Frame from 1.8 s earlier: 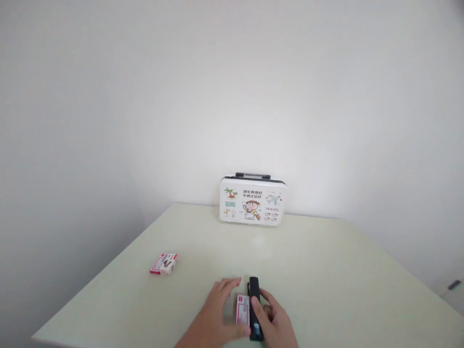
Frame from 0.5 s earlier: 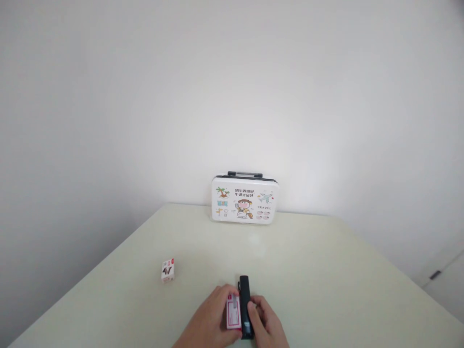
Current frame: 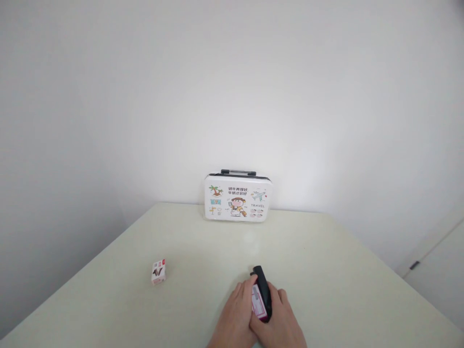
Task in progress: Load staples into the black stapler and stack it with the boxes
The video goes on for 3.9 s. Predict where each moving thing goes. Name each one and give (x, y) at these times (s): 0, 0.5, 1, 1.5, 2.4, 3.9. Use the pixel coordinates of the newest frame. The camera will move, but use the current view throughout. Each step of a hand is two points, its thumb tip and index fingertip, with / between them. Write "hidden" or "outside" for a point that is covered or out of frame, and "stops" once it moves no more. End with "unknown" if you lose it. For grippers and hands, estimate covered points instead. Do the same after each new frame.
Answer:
black stapler: (264, 292) (263, 292) (250, 297) (248, 303) (243, 302) (241, 301)
small white binder clip box: (159, 271) (157, 270) (235, 283) (233, 284) (229, 282) (227, 280)
pink staple box: (258, 301) (257, 304) (242, 310) (239, 313) (233, 315) (230, 309)
left hand: (261, 325)/(258, 279) (157, 267)/(156, 264) (232, 277)/(237, 279) (236, 291)/(232, 282) (236, 296)/(223, 274) (227, 284)/(225, 277)
right hand: (259, 311)/(264, 284) (259, 314)/(267, 290) (242, 323)/(252, 297) (254, 340)/(247, 304) (242, 338)/(238, 308) (240, 339)/(234, 304)

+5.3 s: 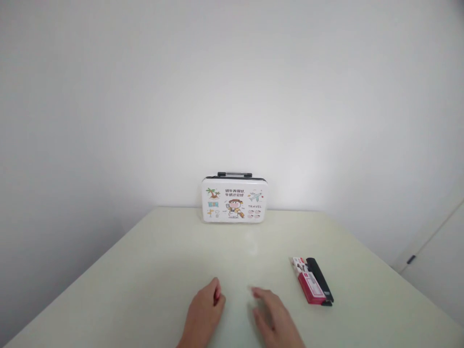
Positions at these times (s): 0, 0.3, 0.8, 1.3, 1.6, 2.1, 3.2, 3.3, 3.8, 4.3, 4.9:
black stapler: (321, 280) (321, 280) (321, 280) (321, 280) (321, 280) (321, 280) (321, 280) (321, 280) (321, 280) (292, 280) (219, 285)
small white binder clip box: (299, 266) (299, 266) (299, 266) (299, 266) (299, 266) (299, 266) (299, 266) (299, 266) (299, 266) (277, 267) (191, 274)
pink staple box: (312, 285) (312, 285) (312, 285) (312, 285) (312, 285) (312, 285) (312, 285) (312, 285) (312, 285) (289, 288) (200, 295)
left hand: (220, 296)/(222, 300) (205, 318)/(202, 331) (204, 320)/(199, 332) (204, 322)/(199, 334) (204, 321)/(198, 334) (204, 322)/(198, 333) (204, 323)/(198, 334) (204, 322)/(198, 335) (205, 321)/(198, 334) (204, 319)/(197, 331) (203, 298)/(193, 281)
right hand: (262, 307)/(257, 293) (240, 316)/(239, 288) stops

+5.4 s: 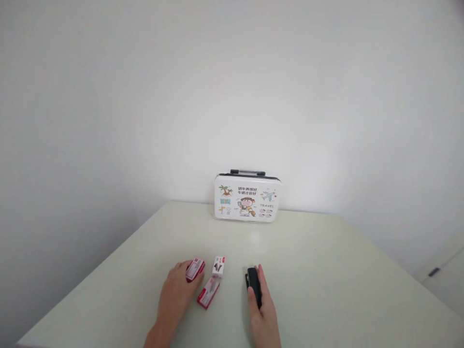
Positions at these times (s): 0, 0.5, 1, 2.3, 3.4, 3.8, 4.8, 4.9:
black stapler: (254, 287) (254, 289) (259, 296) (263, 287) stops
pink staple box: (209, 291) (172, 294) stops
wider pink staple box: hidden (209, 291) (215, 291) (240, 320) (236, 318) (231, 317) (248, 318) (248, 318)
left hand: (198, 269)/(194, 261) (177, 295)/(173, 287) (216, 300)/(215, 283) (226, 339)/(234, 318) (236, 334)/(236, 298) (236, 335)/(233, 310) (246, 335)/(240, 297) (245, 335)/(240, 298)
right hand: (252, 287)/(261, 269) (251, 289)/(263, 268) (258, 300)/(257, 286) (246, 309)/(253, 318) (237, 288)/(236, 289) (240, 311)/(234, 313) (288, 284)/(285, 276) (287, 281)/(283, 273)

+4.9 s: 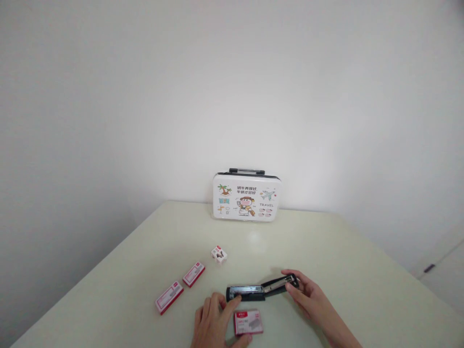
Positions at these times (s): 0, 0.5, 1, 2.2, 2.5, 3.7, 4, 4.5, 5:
black stapler: (263, 289) (244, 289) (251, 288) (231, 273) (230, 293) (341, 295) stops
small white binder clip box: (219, 254) (219, 254) (219, 254) (217, 254) (215, 276) (316, 275) stops
pink staple box: (194, 275) (194, 275) (194, 275) (206, 258) (205, 273) (303, 274) stops
pink staple box: (169, 297) (169, 297) (172, 295) (197, 301) (204, 302) (312, 298) (316, 301) stops
wider pink staple box: (248, 322) (248, 322) (190, 315) (214, 281) (212, 300) (329, 306) stops
left hand: (246, 339)/(240, 300) (247, 334)/(240, 302) (188, 322)/(186, 308) (215, 276)/(214, 254) (212, 297)/(213, 276) (317, 299)/(298, 271) (259, 308)/(259, 284) (246, 317)/(250, 291) (245, 316)/(249, 293)
right hand: (289, 284)/(284, 275) (238, 294)/(245, 289) (250, 293)/(249, 288) (225, 259)/(231, 267) (231, 283)/(229, 285) (354, 289)/(348, 283) (277, 300)/(272, 302) (295, 298)/(293, 283) (261, 315)/(260, 289)

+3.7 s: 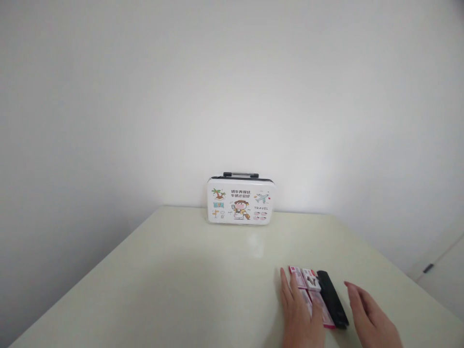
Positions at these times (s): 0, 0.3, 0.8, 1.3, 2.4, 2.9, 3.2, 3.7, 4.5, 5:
left hand: (311, 303)/(292, 274) (253, 315)/(253, 290) (239, 325)/(244, 298) (239, 324)/(243, 300) (236, 317)/(238, 290) stops
right hand: (347, 292)/(343, 285) (270, 305)/(265, 308) (289, 303)/(288, 287) (255, 322)/(255, 295) (245, 316)/(246, 290) (245, 315)/(246, 289) (245, 316)/(247, 290) stops

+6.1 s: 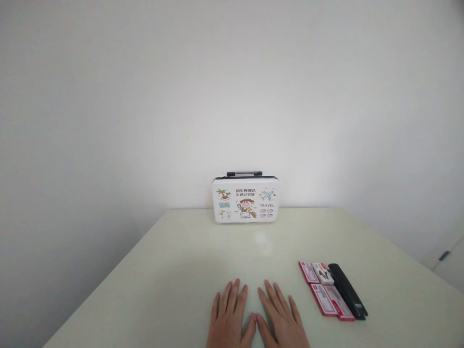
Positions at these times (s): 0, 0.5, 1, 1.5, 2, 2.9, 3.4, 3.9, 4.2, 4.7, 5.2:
black stapler: (348, 291) (348, 291) (348, 291) (310, 290) (256, 293) (278, 305) stops
small white binder clip box: (323, 273) (323, 273) (323, 273) (293, 275) (235, 277) (238, 282) (239, 283) (238, 283) (239, 284) (239, 285) (235, 286)
pink staple box: (308, 273) (308, 273) (308, 273) (280, 274) (224, 275) (227, 275) (227, 276) (227, 277) (227, 278) (227, 278) (224, 281)
pink staple box: (323, 299) (323, 299) (323, 299) (289, 301) (224, 303) hidden hidden hidden hidden hidden (218, 310)
wider pink staple box: (339, 303) (339, 303) (339, 303) (304, 306) (234, 308) (237, 302) (236, 304) (236, 305) (236, 306) (237, 308) (228, 313)
left hand: (249, 318)/(248, 289) (249, 317)/(248, 289) (249, 316)/(248, 289) (249, 315)/(247, 288) (236, 307)/(225, 277) (237, 297)/(239, 274) (236, 299)/(239, 276) (237, 299)/(240, 277) (237, 299)/(240, 277) (238, 300)/(240, 277) (254, 328)/(264, 307)
right hand: (259, 317)/(258, 291) (260, 317)/(257, 292) (333, 275)/(335, 257) (302, 278)/(299, 260) (252, 283)/(258, 264) (272, 298)/(276, 275) (272, 299)/(276, 276) (273, 300)/(276, 276) (273, 300)/(276, 277) (271, 304)/(269, 283) (281, 308)/(273, 287)

